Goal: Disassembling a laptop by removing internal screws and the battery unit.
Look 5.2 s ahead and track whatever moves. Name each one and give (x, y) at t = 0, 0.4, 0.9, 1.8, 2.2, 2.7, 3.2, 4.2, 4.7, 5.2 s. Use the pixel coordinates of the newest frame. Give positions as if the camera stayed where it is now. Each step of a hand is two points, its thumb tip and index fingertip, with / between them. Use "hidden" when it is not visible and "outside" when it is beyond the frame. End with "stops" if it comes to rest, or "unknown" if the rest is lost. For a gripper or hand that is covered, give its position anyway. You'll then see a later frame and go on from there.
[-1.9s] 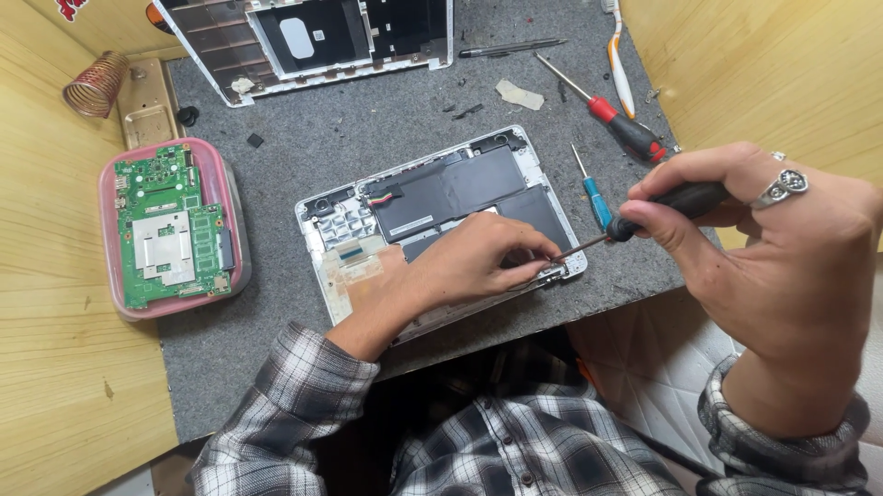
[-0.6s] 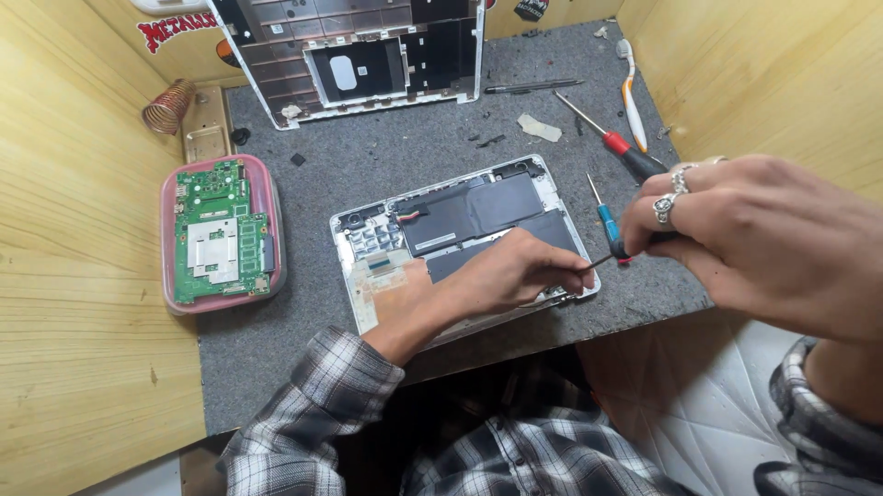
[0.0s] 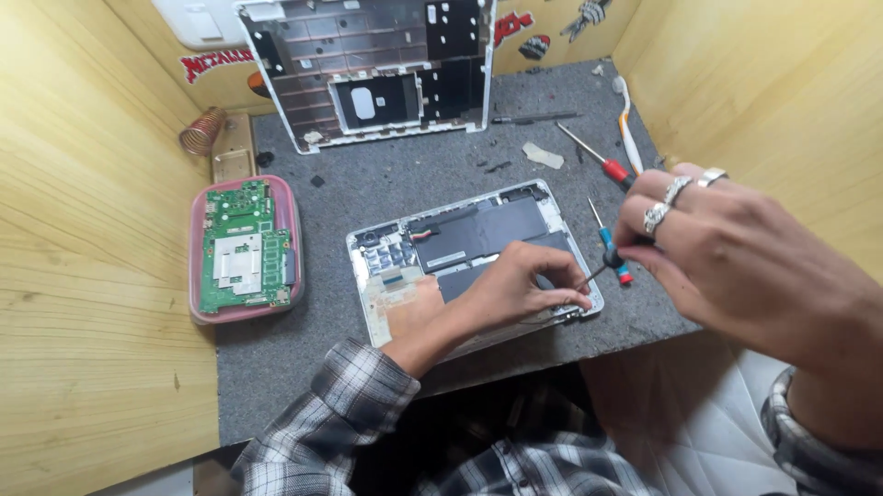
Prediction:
long black-handled screwdriver: (618, 256) (615, 235) (605, 232) (613, 253) (609, 244) (616, 239) (629, 237) (665, 234) (746, 234) (602, 135)
left hand: (589, 305)/(581, 297) (560, 289)/(577, 288) (575, 304)/(578, 291) (579, 314)/(577, 302) (571, 303)/(578, 296) (575, 311)/(570, 296) (580, 307)/(588, 296) (558, 306)/(579, 277) (470, 196)/(490, 176) (398, 182)/(388, 147)
right hand: (624, 251)/(633, 252) (604, 245)/(621, 211) (605, 257)/(593, 204) (619, 238)/(619, 224) (652, 244)/(618, 201) (601, 268)/(624, 186) (623, 247)/(652, 210) (669, 239)/(698, 202) (796, 225)/(766, 219) (583, 131)/(578, 98)

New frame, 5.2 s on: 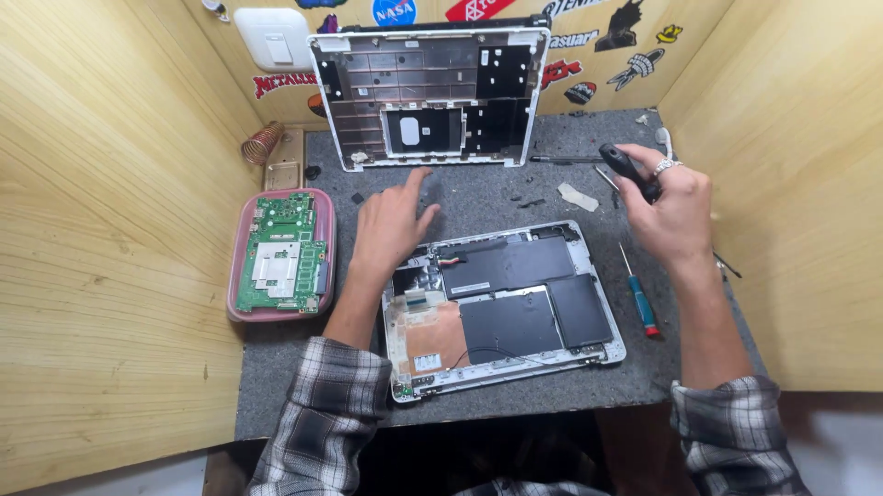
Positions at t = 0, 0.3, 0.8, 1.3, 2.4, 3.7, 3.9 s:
long black-handled screwdriver: (642, 186) (639, 167) (635, 172) (630, 175) (625, 194) stops
black L-shaped laptop battery: (527, 263) (530, 262) (529, 261) (529, 263) (535, 266) (510, 270) (510, 247)
left hand: (435, 210)/(429, 177) (488, 301)/(484, 240) (480, 299)/(484, 230) (485, 301)/(487, 236) (488, 297)/(501, 222) (463, 227)/(462, 215) (482, 221)/(487, 213)
right hand: (622, 180)/(619, 148) (623, 170)/(625, 139) (619, 171)/(621, 142) (609, 180)/(609, 150) (584, 211)/(584, 189) (541, 295)/(528, 261) (539, 273)/(530, 237)

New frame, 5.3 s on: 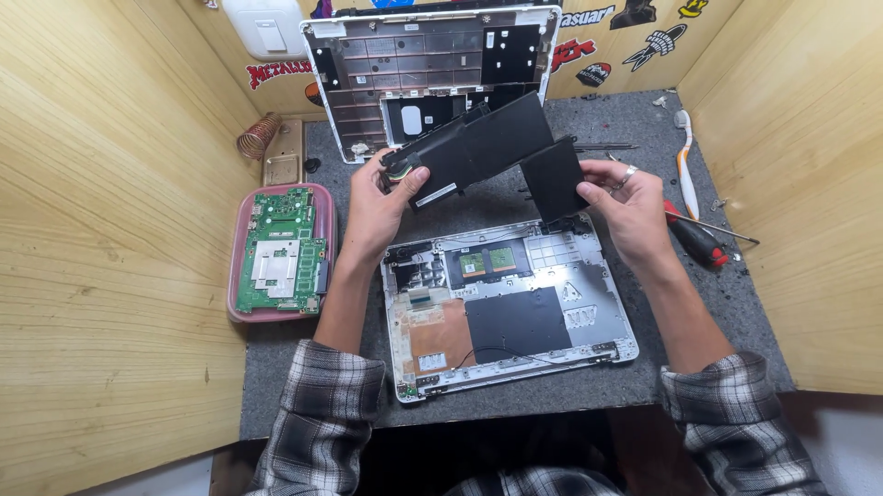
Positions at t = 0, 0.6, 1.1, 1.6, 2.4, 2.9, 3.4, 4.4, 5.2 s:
long black-handled screwdriver: (679, 216) (679, 216) (679, 216) (679, 216) (679, 216) (679, 216) (679, 216) (612, 116) (591, 129)
black L-shaped laptop battery: (494, 146) (482, 140) (451, 127) (451, 129) (460, 128) stops
left hand: (426, 168)/(419, 154) (411, 161)/(399, 145) (398, 163)/(386, 167) (399, 162)/(386, 172) (394, 186)/(368, 163) (476, 216)/(480, 208) (488, 235)/(488, 233) (571, 221)/(581, 213) (561, 212)/(570, 206)
right hand: (575, 185)/(577, 163) (557, 205)/(563, 157) (532, 167)/(527, 127) (530, 174)/(523, 137) (535, 170)/(534, 132) (648, 123)/(635, 117) (632, 155)/(625, 162) (573, 163)/(581, 147) (563, 166)/(575, 149)

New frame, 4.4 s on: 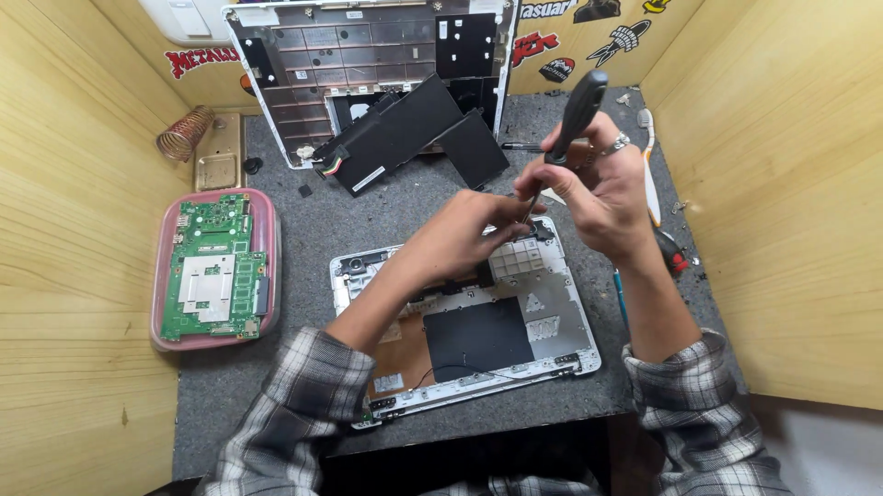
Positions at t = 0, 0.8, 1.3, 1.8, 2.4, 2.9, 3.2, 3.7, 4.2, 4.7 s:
long black-handled screwdriver: (563, 142) (547, 150) (551, 154) (551, 156) (552, 167) (549, 170) (542, 163) (530, 153) (526, 158) (519, 140)
left hand: (531, 230)/(542, 220) (521, 217)/(531, 211) (520, 219)/(532, 216) (522, 219)/(531, 218) (523, 226)/(532, 223) (523, 227)/(530, 222) (525, 221)/(544, 207) (530, 223)/(525, 220) (530, 225)/(547, 201) (531, 225)/(519, 220)
right hand: (532, 169)/(540, 151) (522, 170)/(534, 153) (528, 176)/(548, 151) (527, 175)/(545, 150) (530, 185)/(552, 161) (529, 187)/(553, 160) (527, 184)/(541, 158) (537, 169)/(576, 122) (538, 155)/(538, 136) (516, 160)/(542, 147)

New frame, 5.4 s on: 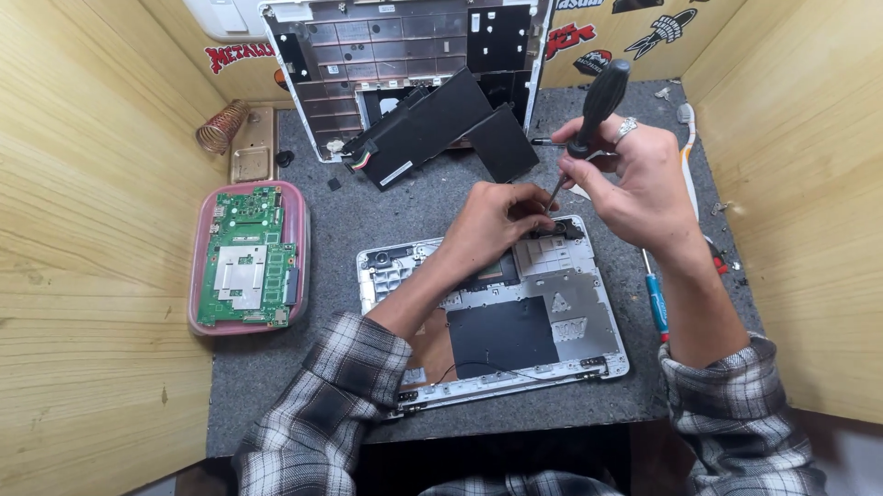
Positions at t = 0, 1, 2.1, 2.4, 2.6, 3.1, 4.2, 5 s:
long black-handled screwdriver: (584, 136) (592, 139) (588, 156) (588, 149) (618, 136) (680, 102) (671, 162) (653, 159)
left hand: (552, 223)/(556, 205) (540, 228)/(549, 216) (551, 231)/(562, 223) (549, 230)/(551, 218) (550, 243)/(559, 204) (504, 182)/(523, 165) (591, 223)/(612, 185) (600, 215)/(615, 212)
right hand: (564, 162)/(560, 140) (571, 160)/(567, 147) (553, 184)/(555, 147) (559, 178)/(564, 146) (583, 157)/(590, 137) (633, 117)/(650, 101) (638, 161)/(643, 163) (628, 161)/(631, 157)

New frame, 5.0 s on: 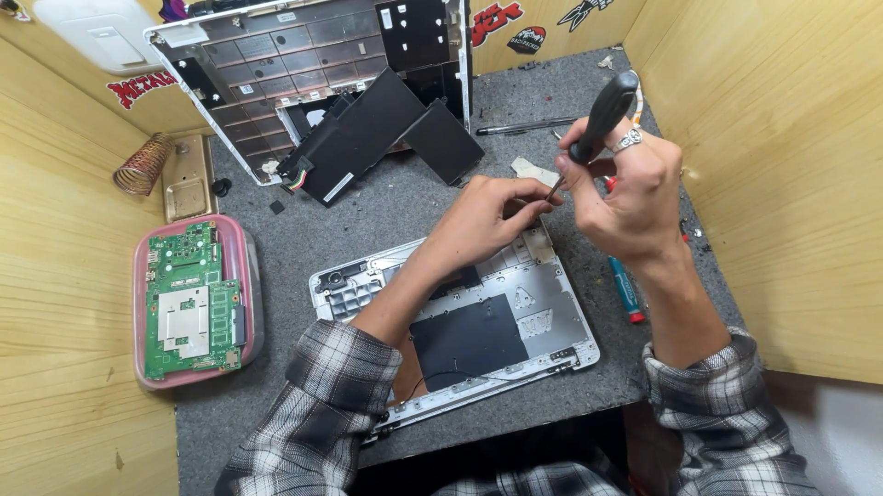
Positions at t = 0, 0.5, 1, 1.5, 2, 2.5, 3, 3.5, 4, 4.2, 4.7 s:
long black-handled screwdriver: (588, 143) (573, 137) (558, 160) (585, 140) (548, 153) (524, 133) (571, 128) (567, 118) (580, 129) (579, 121) (569, 125)
left hand: (548, 206)/(563, 200) (547, 199)/(563, 200) (551, 201)/(560, 193) (564, 198)/(578, 195) (561, 196)/(569, 196) (544, 189)/(556, 199) (541, 192)/(571, 183) (561, 203)/(548, 186) (555, 204)/(552, 199) (557, 206)/(542, 203) (555, 201)/(558, 190)
right hand: (563, 149)/(565, 145) (549, 166)/(545, 166) (592, 26)/(581, 114) (578, 45)/(557, 58) (550, 28)/(582, 109) (526, 33)/(503, 82) (548, 66)/(559, 84) (552, 122)/(559, 102) (571, 114)/(569, 85) (579, 114)/(558, 67) (563, 114)/(563, 82)

